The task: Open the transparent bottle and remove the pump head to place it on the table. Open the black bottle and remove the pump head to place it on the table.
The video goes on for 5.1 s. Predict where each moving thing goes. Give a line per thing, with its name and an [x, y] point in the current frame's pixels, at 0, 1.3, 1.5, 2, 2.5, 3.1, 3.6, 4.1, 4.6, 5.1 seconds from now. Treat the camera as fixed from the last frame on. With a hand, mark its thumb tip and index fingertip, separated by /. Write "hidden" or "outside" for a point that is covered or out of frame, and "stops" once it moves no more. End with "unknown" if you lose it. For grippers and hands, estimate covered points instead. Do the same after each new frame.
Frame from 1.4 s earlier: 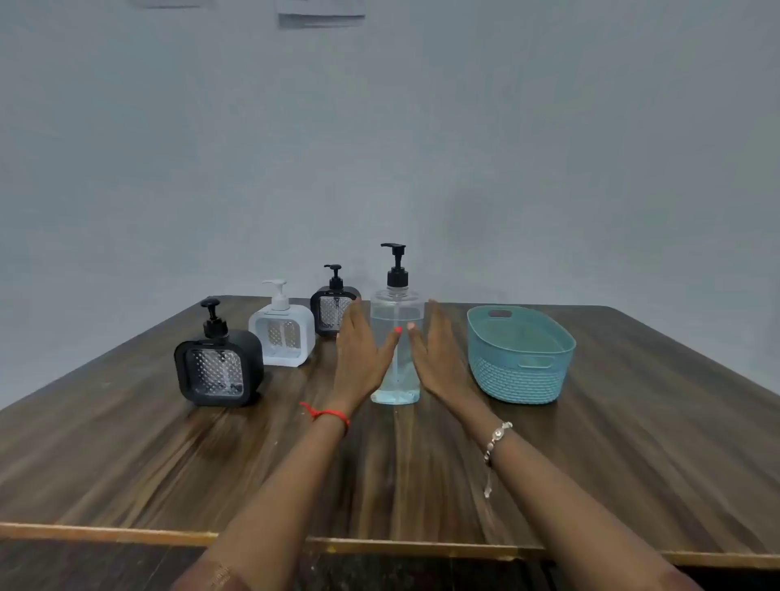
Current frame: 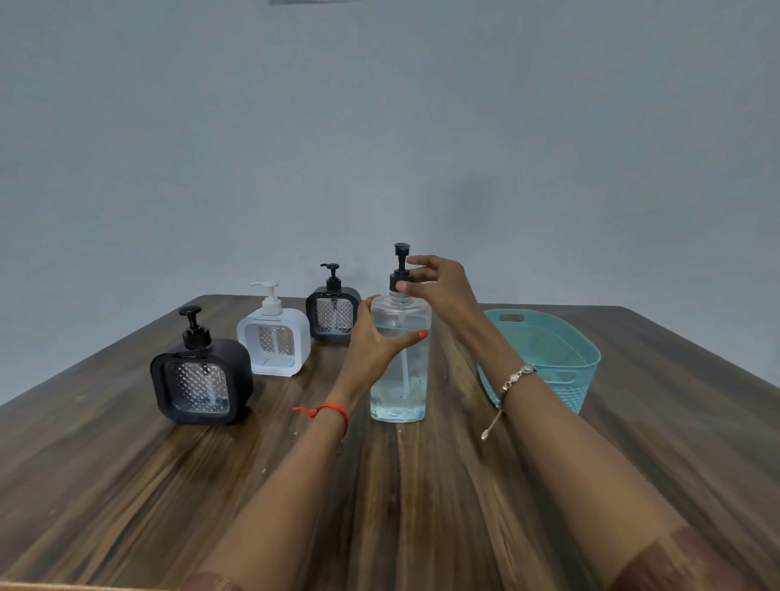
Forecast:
black pump head with long tube: [401, 279] [401, 277] [401, 275] [401, 272] [443, 196] [471, 153] [480, 145] [555, 128] [469, 410] [460, 427]
right hand: [398, 286]/[408, 262] [375, 284]/[390, 285] [390, 282]/[392, 281] [382, 277]/[391, 280] [426, 197]/[429, 198] [451, 153]/[451, 176] [458, 144]/[462, 168] [522, 135]/[549, 122] [467, 407]/[443, 385] [459, 421]/[436, 403]

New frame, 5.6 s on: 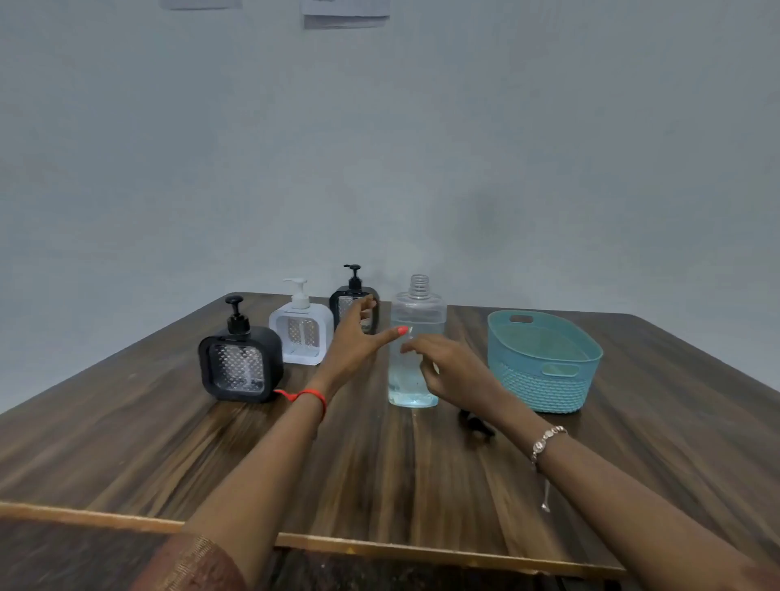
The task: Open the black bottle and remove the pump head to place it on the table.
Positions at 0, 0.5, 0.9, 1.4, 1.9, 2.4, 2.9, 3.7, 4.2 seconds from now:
black square dispenser bottle: [240, 364] [240, 364] [239, 365] [316, 380] [351, 402] [358, 397] [363, 396] [347, 383] [347, 378]
black pump head with short tube: [238, 322] [238, 322] [238, 322] [315, 330] [356, 345] [361, 340] [370, 341] [413, 356] [409, 435]
left hand: [404, 326]/[377, 296] [241, 326]/[204, 297] [245, 356]/[228, 344] [321, 377]/[308, 351] [357, 399]/[343, 364] [362, 394]/[352, 359] [367, 393]/[355, 359] [353, 378]/[330, 348] [354, 371]/[328, 343]
right hand: [429, 362]/[405, 350] [250, 340]/[272, 313] [258, 353]/[266, 339] [330, 358]/[337, 329] [336, 353]/[362, 361] [352, 353]/[351, 344] [346, 353]/[366, 339] [405, 368]/[393, 340] [405, 450]/[401, 415]

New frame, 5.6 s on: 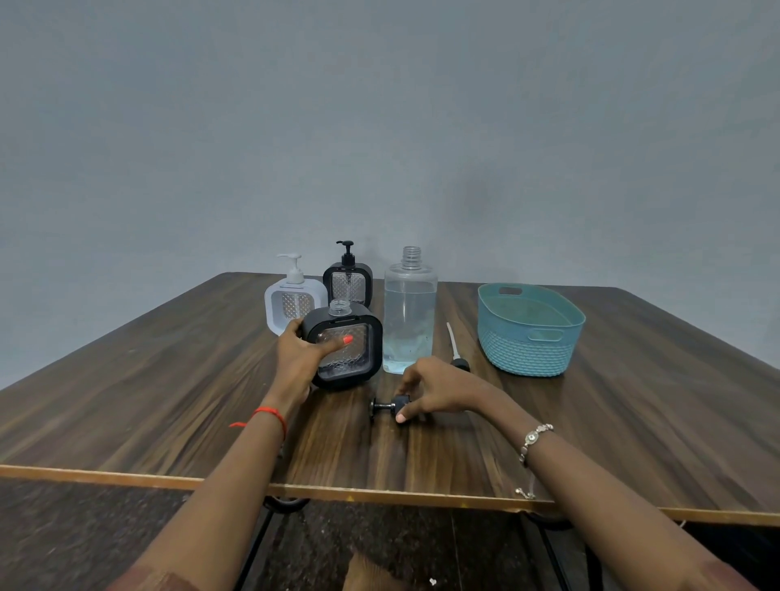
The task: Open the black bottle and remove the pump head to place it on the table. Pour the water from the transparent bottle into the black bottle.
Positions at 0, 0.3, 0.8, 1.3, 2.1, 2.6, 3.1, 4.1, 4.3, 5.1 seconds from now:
tall transparent bottle: [409, 319] [409, 319] [409, 318] [410, 319] [463, 311] [465, 314] [470, 307] [477, 305] [480, 305] [496, 306]
black square dispenser bottle: [341, 349] [342, 346] [341, 338] [344, 333] [372, 317] [373, 316] [378, 326] [384, 333] [387, 333] [397, 336]
left hand: [349, 341]/[325, 317] [349, 339]/[325, 315] [349, 331]/[324, 306] [350, 324]/[325, 303] [387, 311]/[348, 291] [392, 314]/[358, 296] [401, 324]/[364, 304] [409, 329]/[368, 309] [410, 330]/[370, 311] [416, 333]/[378, 315]
right hand: [395, 418]/[403, 400] [389, 364]/[400, 368] [397, 326]/[434, 288] [387, 316]/[416, 289] [443, 322]/[447, 254] [450, 333]/[445, 268] [463, 328]/[445, 264] [467, 323]/[447, 260] [470, 325]/[449, 262] [481, 325]/[460, 262]

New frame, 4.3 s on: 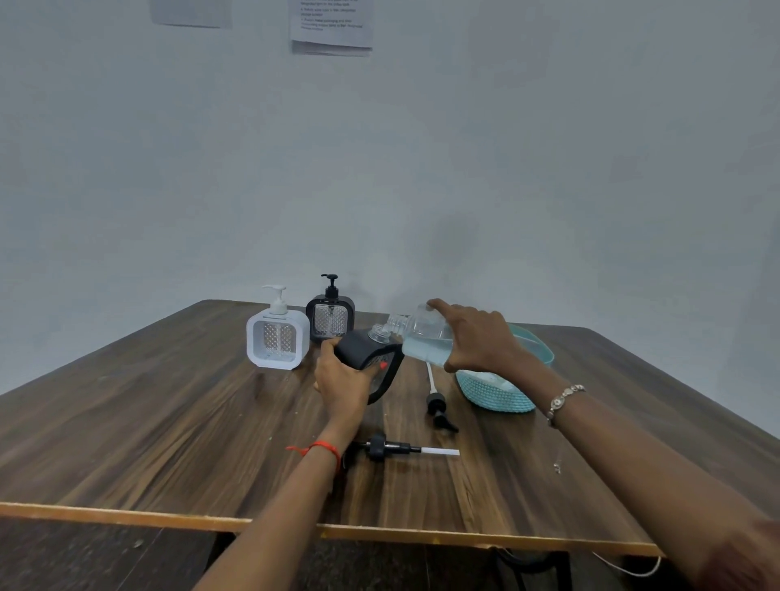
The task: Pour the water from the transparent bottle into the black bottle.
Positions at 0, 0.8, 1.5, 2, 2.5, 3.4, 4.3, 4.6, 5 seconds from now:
tall transparent bottle: [455, 341] [470, 343] [472, 341] [474, 342] [470, 341] [467, 340] [446, 329] [411, 332] [390, 348]
black square dispenser bottle: [367, 366] [376, 369] [379, 369] [379, 369] [376, 371] [374, 374] [357, 365] [328, 364] [312, 368]
left hand: [389, 363]/[350, 343] [394, 366]/[358, 347] [396, 364]/[359, 345] [396, 363]/[360, 345] [394, 366]/[357, 346] [392, 367]/[354, 348] [373, 355]/[338, 340] [342, 354]/[307, 341] [324, 360]/[292, 345]
right hand: [446, 360]/[427, 299] [456, 360]/[437, 300] [459, 355]/[438, 296] [460, 355]/[439, 296] [457, 357]/[434, 298] [456, 360]/[432, 299] [421, 341]/[427, 279] [398, 341]/[419, 298] [379, 359]/[398, 316]

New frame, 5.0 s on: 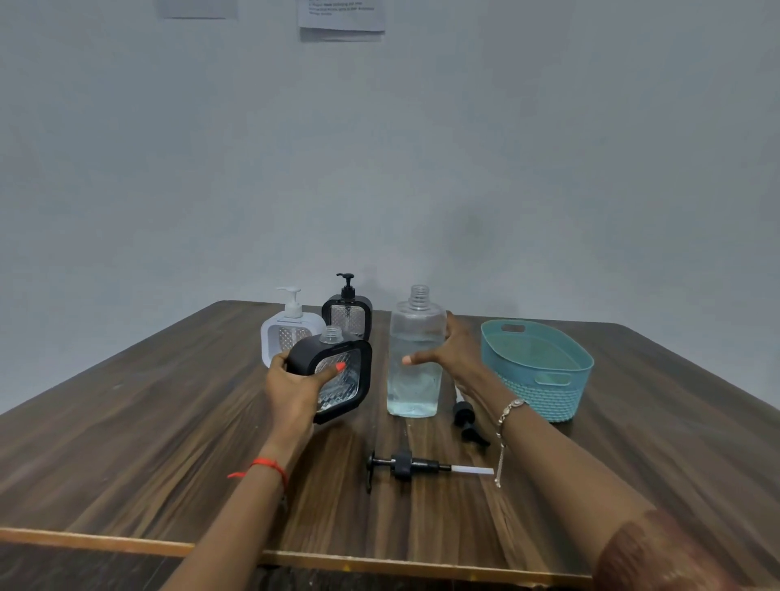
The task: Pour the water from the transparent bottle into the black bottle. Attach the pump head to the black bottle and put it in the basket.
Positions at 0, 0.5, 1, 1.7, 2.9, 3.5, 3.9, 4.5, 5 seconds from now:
tall transparent bottle: [416, 358] [445, 340] stops
black square dispenser bottle: [330, 377] [341, 379] [357, 381] [410, 374] [431, 384] [436, 387] [434, 387] [432, 390] [438, 396]
black pump head with short tube: [403, 464] [403, 466] [426, 283] [413, 299] [433, 323] [440, 326] [435, 325] [436, 328] [441, 335]
left hand: [343, 368]/[308, 352] [358, 369]/[321, 355] [365, 372]/[339, 351] [410, 365]/[391, 335] [430, 373]/[412, 345] [437, 378]/[418, 347] [435, 376]/[415, 347] [438, 378]/[411, 353] [445, 387]/[420, 358]
right hand: [402, 367]/[421, 319] [405, 451]/[420, 410] [421, 299]/[421, 278] [402, 314]/[410, 289] [438, 318]/[450, 304] [422, 335]/[444, 320] [412, 334]/[426, 319] [409, 332]/[426, 333] [432, 346]/[427, 330]

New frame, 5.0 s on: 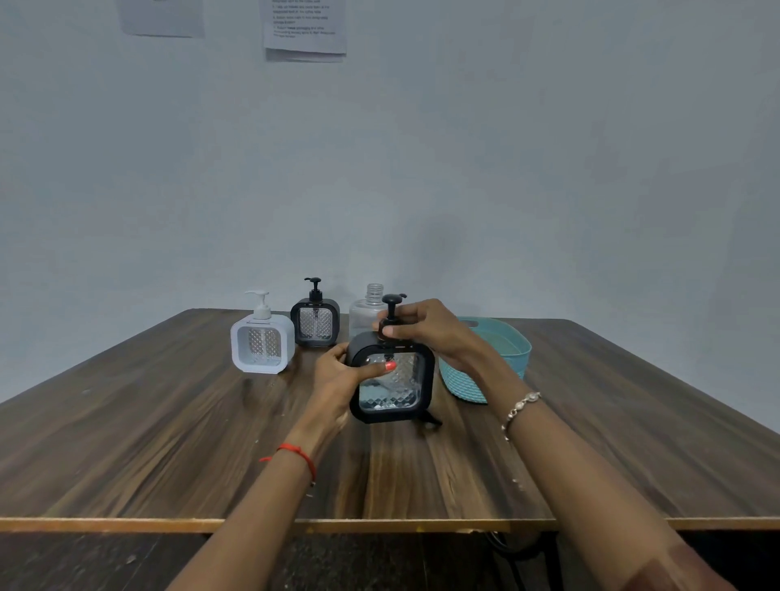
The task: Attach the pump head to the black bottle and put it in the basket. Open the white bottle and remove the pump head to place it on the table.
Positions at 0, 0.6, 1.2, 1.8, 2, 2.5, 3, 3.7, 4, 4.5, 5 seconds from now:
black square dispenser bottle: [390, 379] [402, 382] [461, 330] [495, 331] [491, 342] [489, 351] stops
black pump head with short tube: [391, 325] [404, 327] [465, 281] [496, 297] [492, 313] [491, 332] stops
left hand: [396, 370]/[374, 347] [407, 370]/[387, 349] [466, 314]/[446, 296] [496, 319]/[483, 306] [495, 331]/[491, 325] [488, 345]/[477, 353] [484, 322]/[476, 310] [291, 301]/[274, 282] [268, 332]/[254, 334] [260, 336]/[254, 328] [264, 341]/[262, 324]
right hand: [383, 335]/[380, 322] [387, 332]/[392, 322] [479, 324]/[485, 286] [509, 327]/[513, 298] [507, 341]/[504, 322] [512, 351]/[507, 355] [516, 315]/[502, 318] [311, 308]/[308, 294] [269, 339]/[297, 314] [270, 342]/[288, 320] [270, 327]/[284, 310]

